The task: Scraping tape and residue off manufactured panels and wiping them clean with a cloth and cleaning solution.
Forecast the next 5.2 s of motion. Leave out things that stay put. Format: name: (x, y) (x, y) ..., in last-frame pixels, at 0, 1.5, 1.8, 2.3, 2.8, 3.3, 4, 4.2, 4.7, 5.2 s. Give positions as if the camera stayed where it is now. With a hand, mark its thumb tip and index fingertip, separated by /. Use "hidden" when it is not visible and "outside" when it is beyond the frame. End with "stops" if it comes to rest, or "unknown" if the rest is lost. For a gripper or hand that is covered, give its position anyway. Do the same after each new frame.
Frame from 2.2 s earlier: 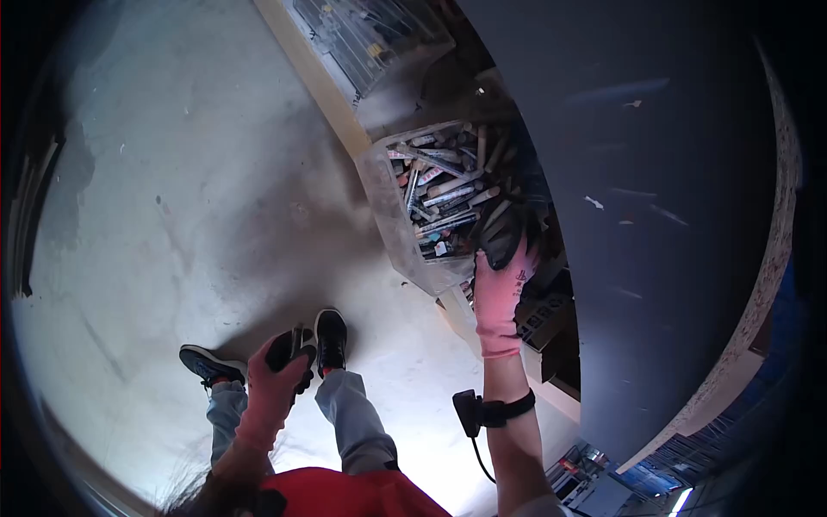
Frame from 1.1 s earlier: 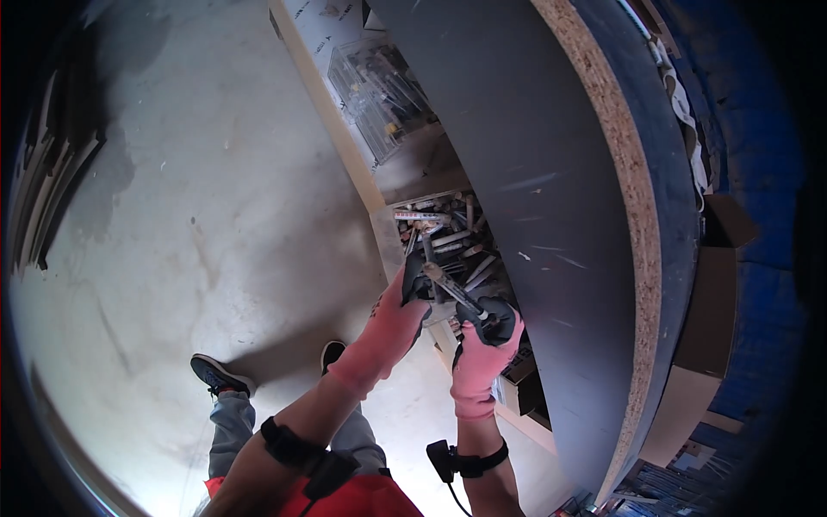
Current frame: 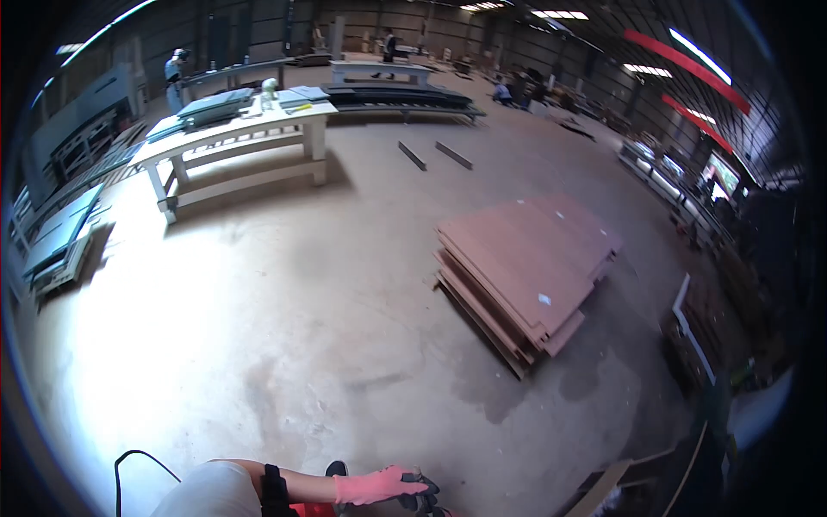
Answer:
touch-up crayon stick: hidden (331, 125) (334, 123) (323, 103) (311, 102) (309, 105) (313, 107) (313, 107) (303, 100) (305, 106)
small metal blade: hidden hidden hidden (259, 101) (259, 101) (259, 101) (259, 101) (256, 103) (257, 112) (257, 121)
left hand: (430, 482)/(428, 484) (330, 116)/(331, 120) (330, 114)/(334, 120) (320, 100)/(324, 103) (310, 100)/(311, 103) (306, 104)/(308, 106) (310, 106)/(312, 108) (311, 107)/(312, 109) (302, 99)/(304, 101) (303, 106)/(304, 106)
right hand: outside/(436, 508) (353, 127)/(350, 130) (351, 125)/(348, 127) (335, 102)/(332, 104) (325, 99)/(322, 103) (338, 105)/(335, 109) (287, 95)/(283, 97) (260, 106)/(257, 106) (261, 117)/(260, 120) (262, 126)/(261, 128)

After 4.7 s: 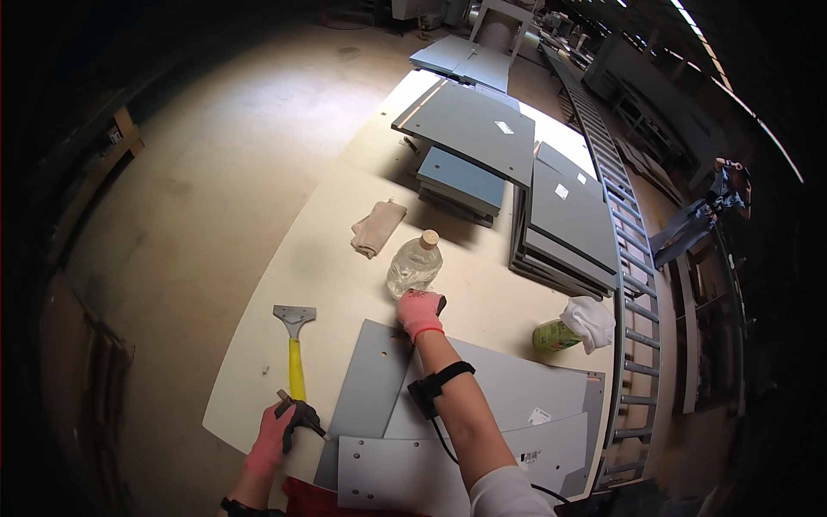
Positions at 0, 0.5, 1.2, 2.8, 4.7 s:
touch-up crayon stick: (301, 412) (254, 385) (192, 359) (175, 333) (171, 344)
small metal blade: (427, 289) (363, 273) (291, 244) (179, 349) hidden
left hand: (291, 403)/(305, 414) (248, 375)/(259, 387) (185, 345)/(196, 357) (176, 334)/(183, 329) (163, 349)/(174, 342)
right hand: (408, 301)/(410, 303) (337, 279)/(351, 288) (283, 261)/(287, 260) (195, 367)/(196, 352) (258, 354)/(269, 363)

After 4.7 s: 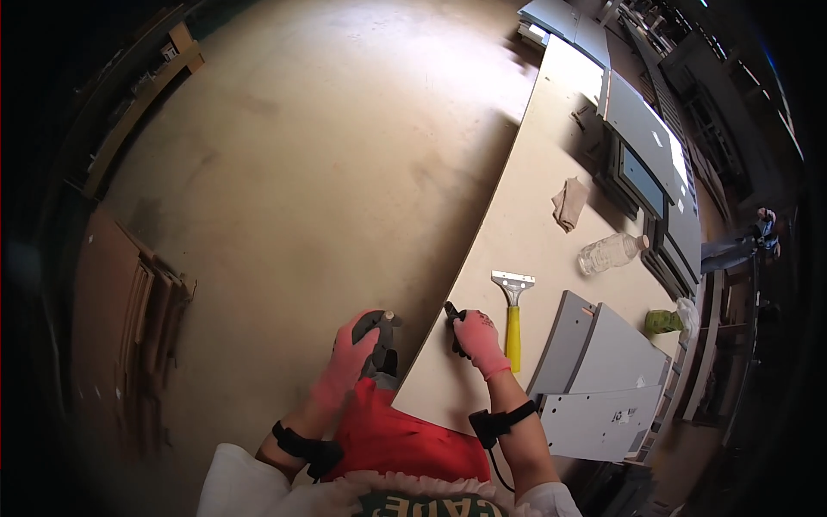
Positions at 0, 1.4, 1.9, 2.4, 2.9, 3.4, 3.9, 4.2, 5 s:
touch-up crayon stick: (388, 326) (541, 402) (501, 449) (506, 465) (498, 480) (499, 479) (499, 467) (506, 465) (506, 468)
small metal blade: hidden (531, 451) (549, 462) (525, 473) (494, 486) (500, 485) stops
narrow light gray panel: (603, 424) (591, 428) (577, 393) (564, 389) stops
left hand: (377, 334)/(390, 322) (537, 416)/(528, 405) (503, 461)/(491, 449) (503, 468)/(506, 463) (492, 477)/(508, 478) (489, 480)/(507, 479) (495, 476)/(506, 465) (502, 474)/(521, 462) (501, 479)/(521, 466)
right hand: (456, 319)/(460, 327) (518, 458)/(524, 453) (540, 476)/(540, 469) (496, 505)/(510, 502) (479, 498)/(494, 499) (478, 501)/(494, 499) (488, 494)/(505, 493) (491, 490)/(495, 483) (496, 492)/(499, 482)

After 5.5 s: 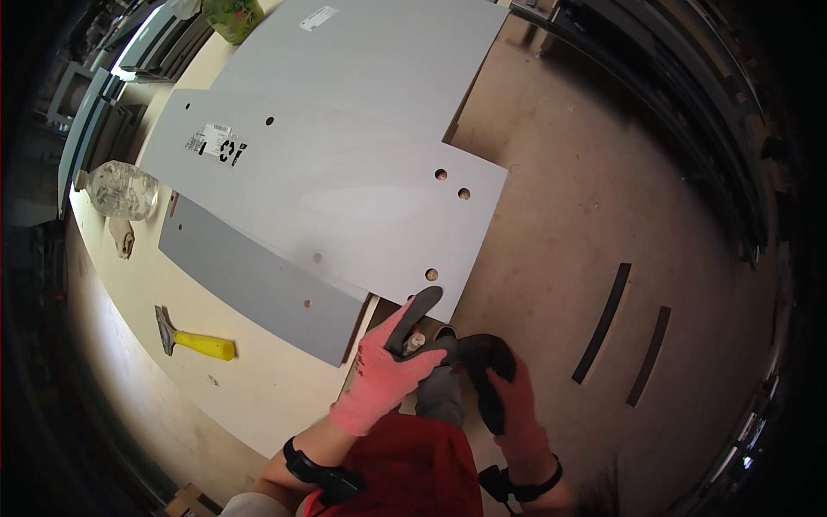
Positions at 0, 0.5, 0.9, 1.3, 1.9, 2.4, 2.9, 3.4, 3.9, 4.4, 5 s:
touch-up crayon stick: (415, 343) (410, 340) (410, 339) (411, 337) (410, 335) (410, 334) (410, 334) (408, 334) (410, 334) (356, 390) (304, 430)
narrow light gray panel: (313, 194) (312, 193) (312, 193) (314, 193) (312, 195) (312, 196) (310, 196) (309, 197) (311, 196) (286, 200) (264, 223)
left hand: (441, 352)/(426, 295) (429, 347)/(426, 296) (428, 346)/(425, 296) (428, 342)/(426, 295) (425, 340)/(430, 298) (428, 337)/(429, 294) (426, 339)/(429, 296) (425, 339)/(426, 297) (431, 337)/(430, 296) (380, 384)/(364, 352) (323, 420)/(313, 399)
right hand: (480, 367)/(480, 341) (473, 352)/(462, 334) (469, 351)/(455, 337) (475, 344)/(460, 335) (458, 357)/(465, 320) (458, 357)/(467, 316) (453, 361)/(468, 322) (451, 361)/(465, 322) (455, 362)/(471, 322) (549, 317)/(536, 277) (402, 357)/(389, 320)

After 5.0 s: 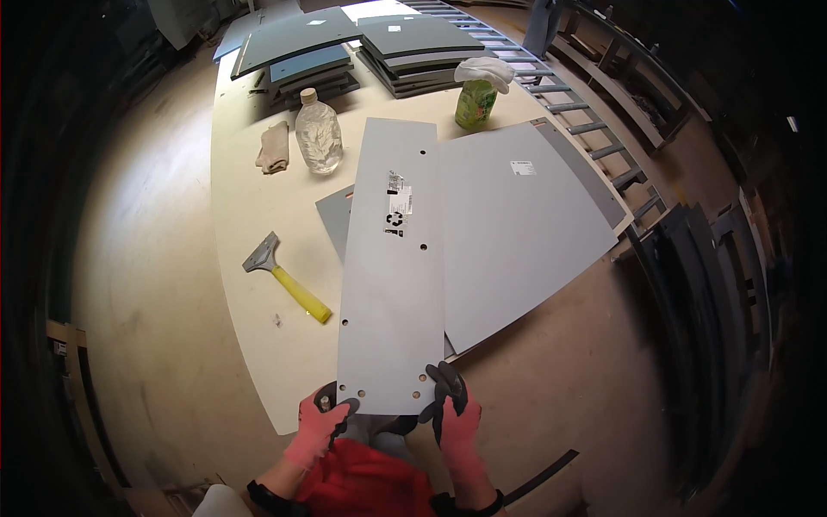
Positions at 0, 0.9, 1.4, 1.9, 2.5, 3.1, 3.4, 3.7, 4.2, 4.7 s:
touch-up crayon stick: (324, 403) (301, 414) (289, 420) (282, 407) (260, 405) (321, 246) (337, 195) (389, 160) (402, 110) (405, 117)
small metal blade: hidden hidden (474, 394) (512, 184) (498, 330) (457, 107) (438, 104) (466, 118) (524, 152) (478, 134)
narrow light gray panel: (394, 258) (405, 298) (412, 293) (437, 276) (443, 251) (402, 75) (399, 84) (408, 60) (416, 42) (418, 37)
left hand: (349, 406)/(347, 389) (389, 459)/(387, 439) (312, 422)/(310, 413) (298, 409)/(305, 423) (286, 400)/(290, 419) (331, 235)/(331, 235) (346, 184)/(344, 191) (381, 143)/(381, 164) (394, 96)/(399, 112) (390, 92)/(396, 104)
right hand: (441, 398)/(446, 374) (436, 391)/(458, 360) (456, 388)/(442, 376) (531, 157)/(510, 150) (490, 308)/(463, 329) (460, 73)/(436, 93) (439, 70)/(420, 89) (485, 85)/(462, 107) (518, 132)/(498, 152) (471, 103)/(447, 129)

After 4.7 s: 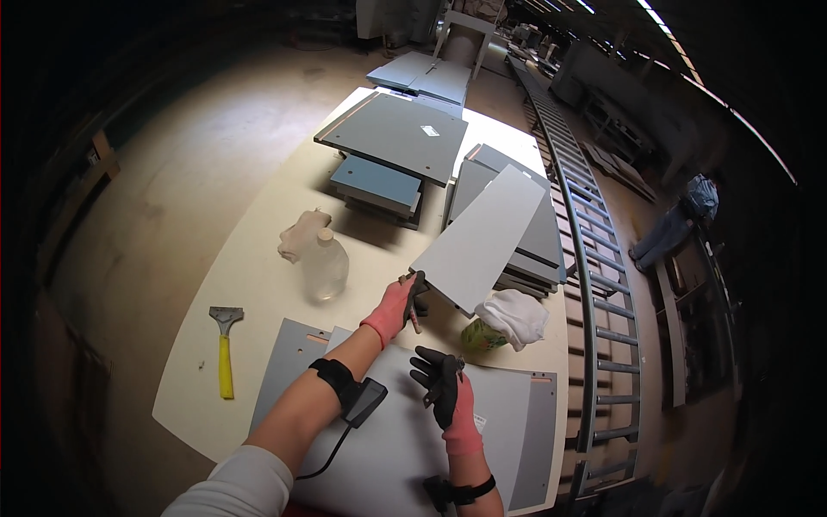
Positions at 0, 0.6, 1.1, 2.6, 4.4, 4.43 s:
touch-up crayon stick: (410, 308) (421, 311) (376, 308) (385, 302) stops
small metal blade: (439, 385) (429, 348) (421, 321) (410, 310) stops
white cloth: (514, 315) (514, 315) (514, 315) (568, 295) (569, 293) (554, 283)
left hand: (417, 273)/(422, 281) (414, 277)/(429, 277) (377, 282)/(389, 284) (302, 393)/(302, 374) (275, 452)/(260, 425) (268, 444)/(251, 419)
right hand: (455, 356)/(425, 355) (513, 236)/(496, 228) (410, 311)/(400, 326) (575, 302)/(570, 298) (566, 323)/(577, 309) (556, 319)/(564, 302)

